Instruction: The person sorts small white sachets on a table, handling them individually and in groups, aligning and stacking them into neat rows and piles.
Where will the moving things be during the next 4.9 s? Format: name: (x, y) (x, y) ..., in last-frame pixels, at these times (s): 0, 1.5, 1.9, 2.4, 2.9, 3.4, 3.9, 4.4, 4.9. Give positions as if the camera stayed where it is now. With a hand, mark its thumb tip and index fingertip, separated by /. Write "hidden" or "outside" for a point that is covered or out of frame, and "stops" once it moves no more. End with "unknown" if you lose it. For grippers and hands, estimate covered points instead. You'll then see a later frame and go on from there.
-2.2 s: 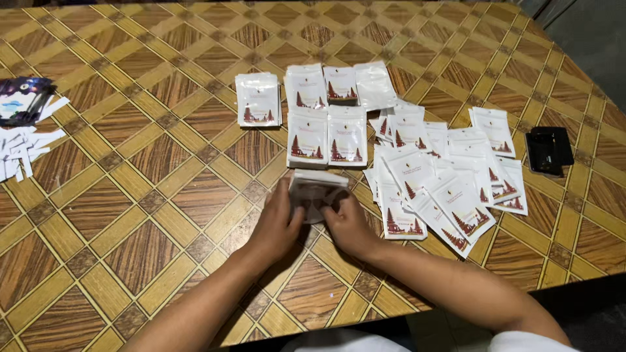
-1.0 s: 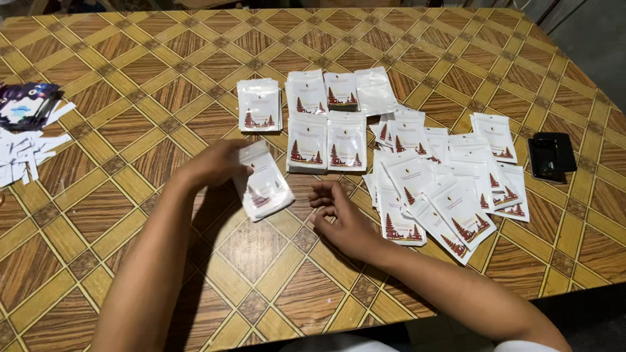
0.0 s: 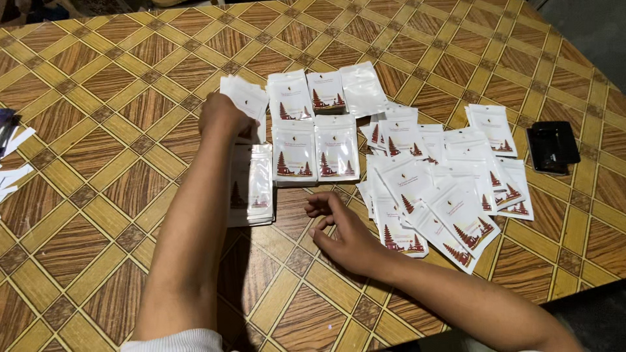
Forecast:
stack of white sachets: (250, 186) (250, 186) (250, 186) (250, 186) (250, 181) (249, 151) stops
stack of white sachets: (246, 105) (206, 101) (229, 113) (243, 112) (242, 106) stops
bunch of white sachets: hidden hidden hidden hidden hidden hidden (400, 155) (302, 241) (296, 231)
white sachet with red print: (463, 216) (463, 216) (463, 216) (463, 216) (463, 216) (463, 216) (463, 216) (463, 216) (446, 231)
left hand: (257, 124)/(222, 108) (203, 115)/(177, 98) (224, 123)/(204, 108) (231, 111)/(205, 109) (258, 219)/(260, 175) (259, 189)/(259, 152) (248, 198)/(229, 170) (299, 228)/(304, 226) (295, 213)/(316, 198)
right hand: (311, 232)/(309, 200) (356, 196)/(364, 161) (435, 138)/(445, 116) (400, 197)/(418, 159) (399, 194)/(411, 162) (401, 201)/(414, 162) (381, 176)/(420, 115) (314, 242)/(303, 213) (424, 236)/(428, 198)

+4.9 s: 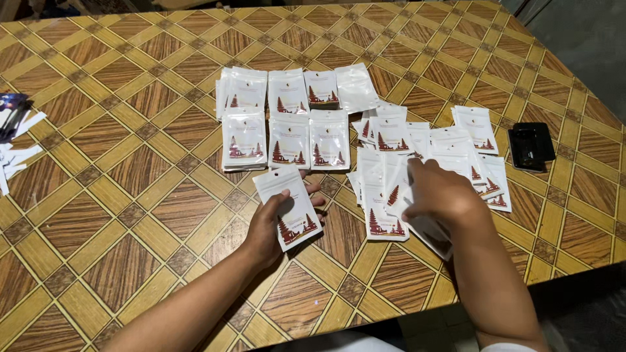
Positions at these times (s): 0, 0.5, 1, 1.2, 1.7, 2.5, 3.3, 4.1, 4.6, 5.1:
bunch of white sachets: (289, 207) (293, 210) (309, 216) (304, 218) (297, 211) (300, 217) (308, 228) (297, 212) stops
white sachet with red print: (430, 220) (398, 197) (306, 206) (304, 212) (296, 207) hidden hidden hidden hidden hidden
white sachet with red print: hidden hidden (391, 189) (391, 189) (388, 186) (298, 217) hidden hidden hidden hidden
white sachet with red print: hidden hidden hidden hidden hidden (398, 200) (320, 229) (298, 212) stops
white sachet with red print: hidden hidden hidden hidden hidden hidden (445, 205) (446, 209) (438, 200) (353, 198)
left hand: (288, 189)/(308, 180) (287, 188)/(308, 180) (336, 220)/(335, 192) (317, 210)/(319, 198) (299, 192)/(328, 194) (297, 199)/(320, 186) (301, 201)/(331, 209) (304, 199)/(320, 183) (299, 199)/(321, 186) (304, 199)/(319, 188)
right hand: (408, 220)/(413, 186) (398, 159)/(396, 146) (314, 193)/(314, 188) (313, 203)/(307, 166) (372, 204)/(380, 154) (378, 188)/(405, 149) (323, 209)/(324, 189) (410, 210)/(419, 156) (414, 179)/(408, 146) (364, 176)/(360, 145)

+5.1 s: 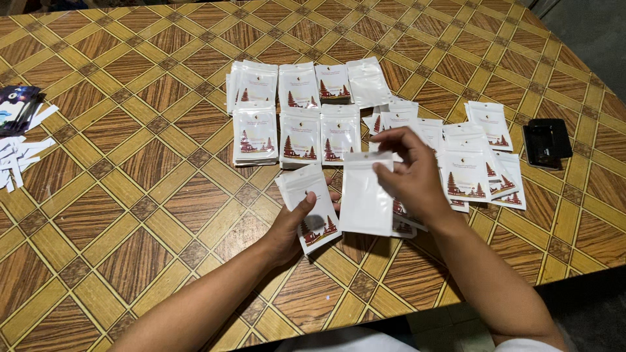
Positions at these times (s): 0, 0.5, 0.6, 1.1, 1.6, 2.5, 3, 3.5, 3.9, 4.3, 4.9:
white sachet with red print: (368, 194) (315, 207) (315, 207) (306, 211) (307, 202) (311, 202) hidden hidden hidden hidden hidden
white sachet with red print: hidden (414, 192) (414, 192) (414, 192) (410, 190) (372, 183) (326, 205) stops
white sachet with red print: hidden hidden hidden hidden hidden hidden (415, 189) (415, 189) (413, 188) (414, 185) (399, 192)
left hand: (316, 194)/(330, 183) (330, 202)/(332, 185) (313, 207)/(317, 203) (309, 198)/(321, 198) (313, 201)/(333, 185) (295, 182)/(335, 187) (323, 196)/(339, 197) (327, 208)/(340, 193) (325, 206)/(338, 191) (324, 207)/(337, 192) (322, 203)/(325, 192)
right hand: (377, 172)/(374, 140) (327, 197)/(323, 176) (328, 200)/(322, 179) (314, 253)/(294, 191) (389, 199)/(409, 145) (386, 166)/(382, 156) (332, 188)/(339, 168) (408, 203)/(419, 138) (412, 202)/(420, 157) (413, 198)/(422, 164) (410, 174)/(409, 153)

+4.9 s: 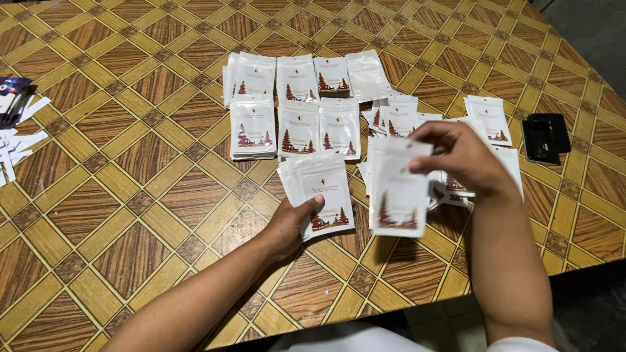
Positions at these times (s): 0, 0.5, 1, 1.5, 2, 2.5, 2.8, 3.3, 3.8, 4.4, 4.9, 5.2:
bunch of white sachets: (318, 196) (312, 195) (325, 194) (329, 193) (319, 192) (309, 190) (308, 189) (319, 189) (320, 189) (306, 186) stops
white sachet with red print: (400, 187) (344, 194) (340, 196) (342, 196) (331, 191) hidden hidden hidden hidden hidden hidden hidden
white sachet with red print: hidden hidden (414, 177) (409, 179) (402, 126) (324, 188) (323, 188) (332, 186) (333, 187) hidden hidden hidden
white sachet with red print: hidden hidden hidden hidden hidden hidden hidden hidden (406, 136) (326, 178) (319, 188) (320, 186)
white sachet with red print: hidden hidden hidden hidden (407, 192) (407, 192) (407, 192) (407, 192) (407, 192) (407, 192) (380, 186) (369, 184)
left hand: (322, 197)/(325, 187) (322, 189)/(323, 188) (334, 199)/(328, 191) (336, 197)/(331, 189) (320, 192)/(318, 194) (316, 188)/(324, 184) (318, 190)/(322, 187) (315, 197)/(318, 190) (316, 198)/(318, 190) (305, 191)/(320, 191) (305, 194)/(312, 195) (307, 190)/(311, 194)
right hand: (412, 168)/(410, 147) (350, 183)/(351, 151) (403, 167)/(417, 129) (397, 212)/(411, 170) (389, 146)/(400, 120) (318, 219)/(315, 192) (316, 227)/(314, 193) (380, 156)/(404, 119) (396, 149)/(404, 147) (321, 205)/(324, 198) (340, 189)/(342, 172) (348, 223)/(365, 177)

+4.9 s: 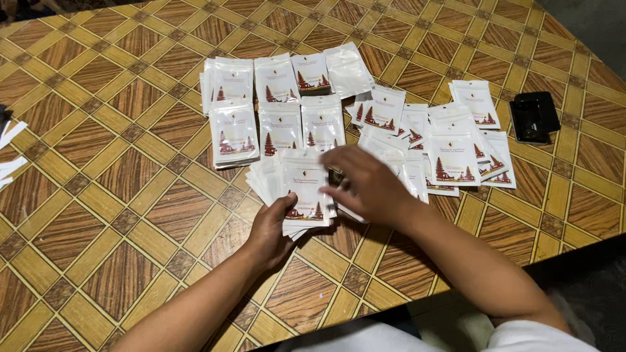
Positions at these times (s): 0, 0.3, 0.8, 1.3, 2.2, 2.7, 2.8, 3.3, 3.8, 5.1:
bunch of white sachets: (295, 192) (295, 190) (296, 190) (297, 191) (298, 189) (300, 187) (300, 187) (299, 186) (298, 187) (304, 181)
white sachet with red print: (350, 190) (344, 187) (351, 178) (334, 161) (305, 186) (305, 190) (305, 192) (301, 188) hidden hidden
white sachet with red print: hidden hidden hidden hidden (390, 180) (391, 173) (383, 163) (390, 132) (328, 188) hidden
left hand: (291, 197)/(298, 197) (292, 194)/(297, 197) (292, 195)/(297, 198) (293, 195)/(302, 196) (299, 199)/(299, 194) (297, 197)/(299, 190) (300, 196)/(301, 184) (299, 192)/(298, 182) (319, 199)/(310, 198) (304, 214)/(296, 180)
right hand: (322, 191)/(324, 172) (335, 224)/(349, 175) (353, 204)/(358, 179) (360, 169)/(328, 144) (387, 199)/(387, 146) (395, 164)/(389, 149) (392, 150)/(386, 140) (404, 125)/(406, 113) (329, 176)/(339, 153) (311, 202)/(304, 178)

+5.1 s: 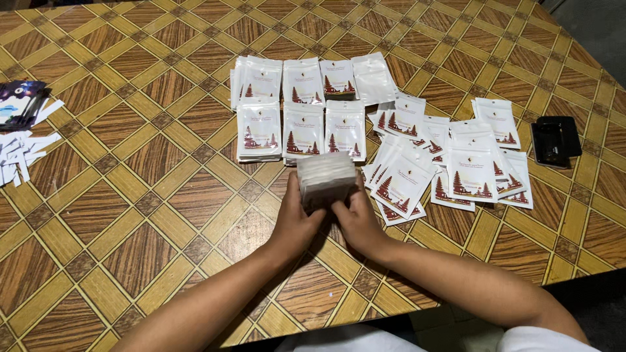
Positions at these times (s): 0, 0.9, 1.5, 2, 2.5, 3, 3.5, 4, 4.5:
bunch of white sachets: (326, 181) (326, 177) (318, 184) (322, 182) (200, 125) (218, 131) stops
white sachet with red print: (403, 183) (403, 183) (403, 183) (403, 183) (403, 183) (403, 183) (404, 182) (403, 177) (405, 155)
left hand: (323, 213)/(318, 179) (304, 195)/(306, 170) (298, 196)/(292, 176) (302, 194)/(296, 179) (211, 136)/(175, 122) (223, 156)/(190, 142) (241, 160)/(180, 134) (237, 160)/(187, 135) (272, 171)/(226, 138)
right hand: (331, 202)/(327, 178) (355, 190)/(349, 161) (341, 204)/(337, 178) (342, 203)/(340, 172) (376, 155)/(385, 126) (389, 169)/(401, 139) (373, 197)/(380, 168) (374, 204)/(394, 172) (394, 159)/(397, 151)

